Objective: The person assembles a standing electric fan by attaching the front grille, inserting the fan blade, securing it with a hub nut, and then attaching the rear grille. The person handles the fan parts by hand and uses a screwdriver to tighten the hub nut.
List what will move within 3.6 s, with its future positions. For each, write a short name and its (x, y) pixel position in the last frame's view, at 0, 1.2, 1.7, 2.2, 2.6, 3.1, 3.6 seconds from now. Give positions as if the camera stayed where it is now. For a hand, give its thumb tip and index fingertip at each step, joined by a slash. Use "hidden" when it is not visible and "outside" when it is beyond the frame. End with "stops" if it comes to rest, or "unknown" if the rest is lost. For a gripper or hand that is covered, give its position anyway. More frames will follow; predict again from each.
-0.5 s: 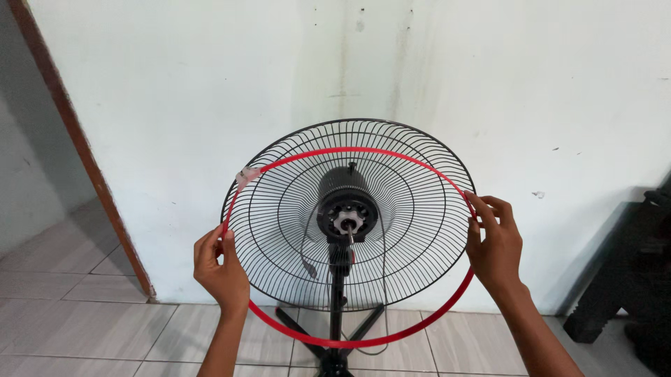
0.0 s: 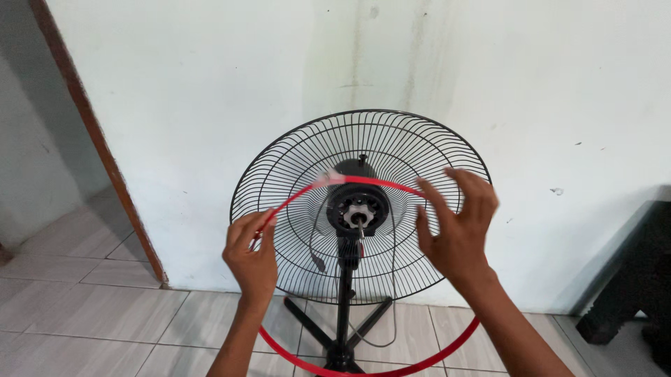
red plastic fan grille rim ring: (365, 276) (371, 244) (363, 217) (362, 209) (363, 206) (363, 202) (361, 199)
left hand: (274, 218)/(269, 208) (255, 202)/(252, 187) (231, 197)/(227, 178) (234, 195)/(231, 179) (237, 194)/(234, 177) (238, 197)/(236, 186) (234, 200)/(232, 190)
right hand: (419, 205)/(419, 179) (496, 174)/(483, 153) (484, 162)/(480, 149) (485, 164)/(478, 153) (488, 160)/(480, 152) (485, 162)/(484, 159) (483, 162)/(485, 161)

